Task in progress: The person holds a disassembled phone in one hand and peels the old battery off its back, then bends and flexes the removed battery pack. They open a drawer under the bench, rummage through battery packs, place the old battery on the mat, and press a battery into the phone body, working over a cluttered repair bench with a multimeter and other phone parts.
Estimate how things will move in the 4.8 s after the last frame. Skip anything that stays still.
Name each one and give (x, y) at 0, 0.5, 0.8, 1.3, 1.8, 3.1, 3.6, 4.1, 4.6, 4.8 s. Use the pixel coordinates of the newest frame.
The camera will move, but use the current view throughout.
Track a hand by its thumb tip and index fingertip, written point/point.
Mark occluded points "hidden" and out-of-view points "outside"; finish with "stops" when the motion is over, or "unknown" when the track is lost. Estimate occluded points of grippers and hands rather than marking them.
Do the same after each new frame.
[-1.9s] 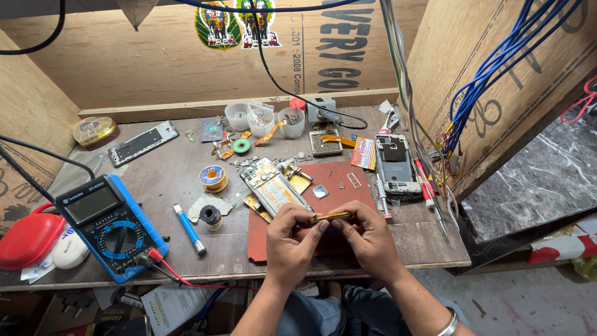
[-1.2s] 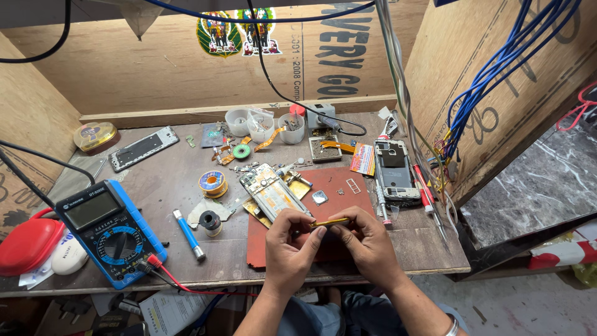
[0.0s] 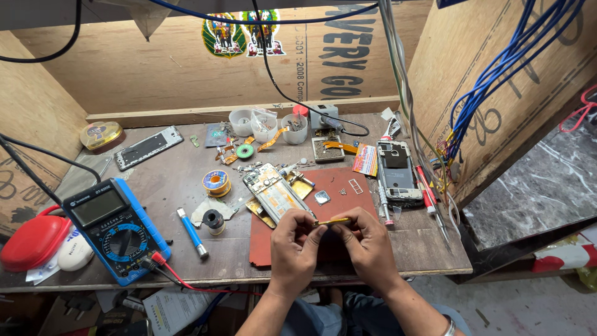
grey phone battery with green label: (333, 224) (332, 225) (332, 227) (332, 227) (328, 223) (336, 215) (331, 213) (333, 210) stops
left hand: (324, 226)/(315, 227) (325, 234)/(319, 212) (327, 230)/(323, 229) (326, 232)/(323, 230) (322, 232)/(315, 210) (326, 231)/(323, 211) (319, 226)/(317, 217) (321, 226)/(320, 210) stops
right hand: (338, 226)/(336, 224) (334, 231)/(330, 221) (335, 232)/(331, 229) (335, 232)/(331, 228) (335, 231)/(332, 228) (338, 227)/(338, 217) (332, 230)/(331, 222) (335, 227)/(333, 217) (335, 227)/(332, 210) (337, 225)/(331, 208)

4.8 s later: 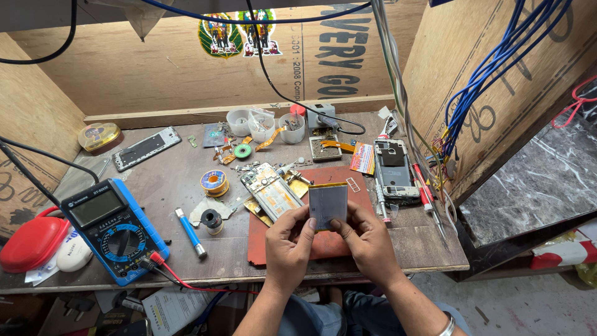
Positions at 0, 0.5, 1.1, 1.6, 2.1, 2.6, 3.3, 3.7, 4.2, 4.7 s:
grey phone battery with green label: (328, 206) (329, 206) (328, 213) (331, 207) (322, 211) (323, 200) (320, 208) (316, 213) (318, 214) (334, 195)
left hand: (312, 221)/(315, 208) (319, 224)/(316, 209) (319, 227)/(318, 218) (317, 220)/(319, 209) (314, 218)/(314, 219) (314, 211)/(309, 197) (310, 211)/(310, 211) (307, 208)/(307, 208) (311, 215)/(309, 210) (318, 217)/(308, 194)
right hand: (335, 223)/(330, 206) (341, 219)/(333, 207) (338, 224)/(332, 212) (340, 220)/(334, 208) (334, 220)/(328, 212) (334, 211)/(329, 202) (331, 216)/(327, 208) (328, 221)/(322, 213) (330, 219)/(324, 212) (341, 207)/(337, 199)

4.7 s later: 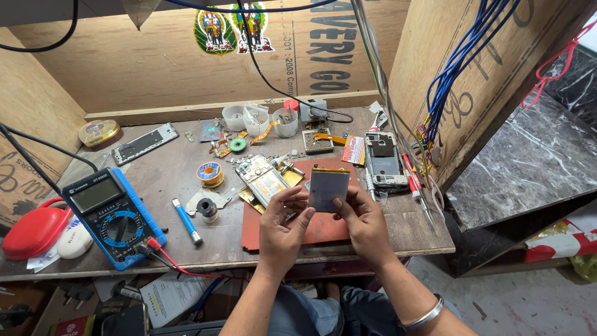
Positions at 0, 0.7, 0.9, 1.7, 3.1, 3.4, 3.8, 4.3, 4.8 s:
grey phone battery with green label: (328, 190) (312, 183) (303, 189) (324, 213) (329, 217) (328, 215) (329, 219) (318, 209) (316, 199)
left hand: (312, 211)/(303, 189) (318, 216)/(311, 185) (299, 203)/(298, 189) (316, 218)/(318, 206) (319, 222)/(323, 211) (320, 220)/(322, 208) (318, 213)/(321, 211) (302, 204)/(308, 200) (300, 203)/(305, 192)
right hand: (336, 202)/(331, 195) (318, 217)/(317, 191) (326, 216)/(318, 208) (338, 205)/(329, 200) (340, 204)/(329, 204) (340, 203)/(331, 200) (340, 203)/(332, 202) (337, 201)/(324, 195) (329, 208)/(325, 197)

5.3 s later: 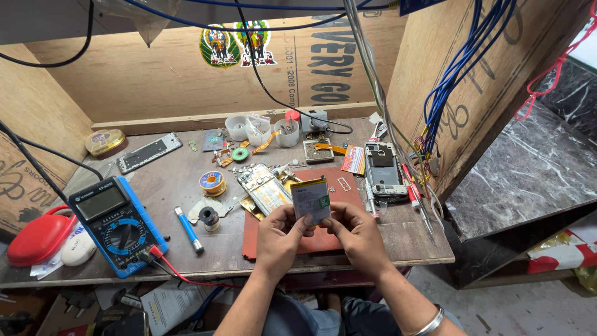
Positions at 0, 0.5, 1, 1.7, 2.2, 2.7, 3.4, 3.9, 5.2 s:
grey phone battery with green label: (312, 202) (318, 207) (333, 224) stops
wooden drawer with maroon front: (322, 279) (322, 279) (322, 279) (337, 287) (341, 315) (339, 333) stops
bunch of white plastic battery packets: hidden hidden hidden hidden (333, 327) (333, 327) (333, 327) outside (328, 329)
left hand: (310, 218)/(309, 216) (314, 217)/(312, 215) (319, 210)/(314, 193) (330, 210)/(322, 214) (329, 210)/(322, 214) (330, 215)/(321, 220) (331, 216)/(323, 221) (333, 222)/(325, 226) (335, 221)/(327, 227)
right hand: (327, 221)/(322, 208) (366, 205)/(366, 198) (364, 291)/(359, 282) (335, 251)/(334, 259) outside outside outside outside/(346, 321) outside/(350, 313)

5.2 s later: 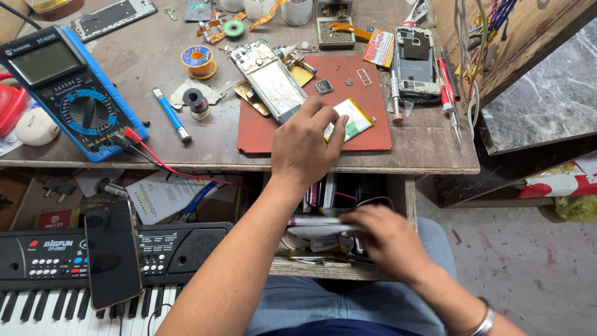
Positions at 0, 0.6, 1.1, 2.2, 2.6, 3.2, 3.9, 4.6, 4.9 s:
grey phone battery with yellow edges: hidden hidden hidden hidden hidden hidden (359, 189) (355, 162) (348, 163)
bunch of white plastic battery packets: (323, 226) (327, 231) (327, 231) (320, 226) (324, 221) (327, 212) (330, 225) stops
left hand: (345, 118)/(334, 125) (345, 116)/(334, 124) (343, 116)/(333, 124) (343, 117)/(333, 123) (343, 116)/(332, 123) (342, 116)/(332, 122) (333, 125)/(327, 136) (333, 146)/(333, 142) (330, 143)/(329, 139)
right hand: (354, 237)/(345, 215) (362, 220)/(357, 202) (382, 199)/(380, 181) (335, 249)/(332, 235) (312, 254)/(303, 247) (312, 244)/(301, 234) (389, 190)/(407, 176) (379, 162)/(396, 155) (373, 163)/(380, 156)

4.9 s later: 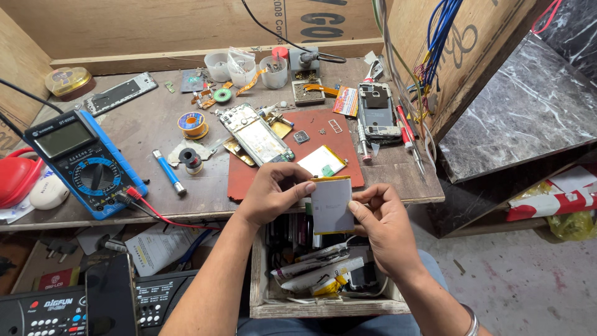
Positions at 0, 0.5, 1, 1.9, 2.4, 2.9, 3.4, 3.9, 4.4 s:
grey phone battery with yellow edges: (332, 205) (328, 209) (323, 205) (319, 199) (320, 197) (320, 196) (323, 202) (324, 204) (336, 160)
wooden drawer with maroon front: (330, 271) (330, 271) (330, 271) (330, 271) (330, 271) (331, 258) (327, 229) (310, 227) (310, 227)
left hand: (313, 188)/(313, 185) (312, 187)/(313, 185) (308, 184)/(310, 180) (302, 178)/(305, 176) (300, 175)/(302, 174) (301, 175)/(303, 176) (306, 181)/(308, 180) (303, 184)/(307, 183) (282, 168)/(280, 156)
right hand: (355, 203)/(361, 196) (349, 207)/(352, 195) (343, 211)/(348, 193) (312, 218)/(306, 214) outside/(332, 329) (337, 307)/(326, 289) (332, 235)/(335, 245) (339, 204)/(337, 175) (326, 170)/(329, 154)

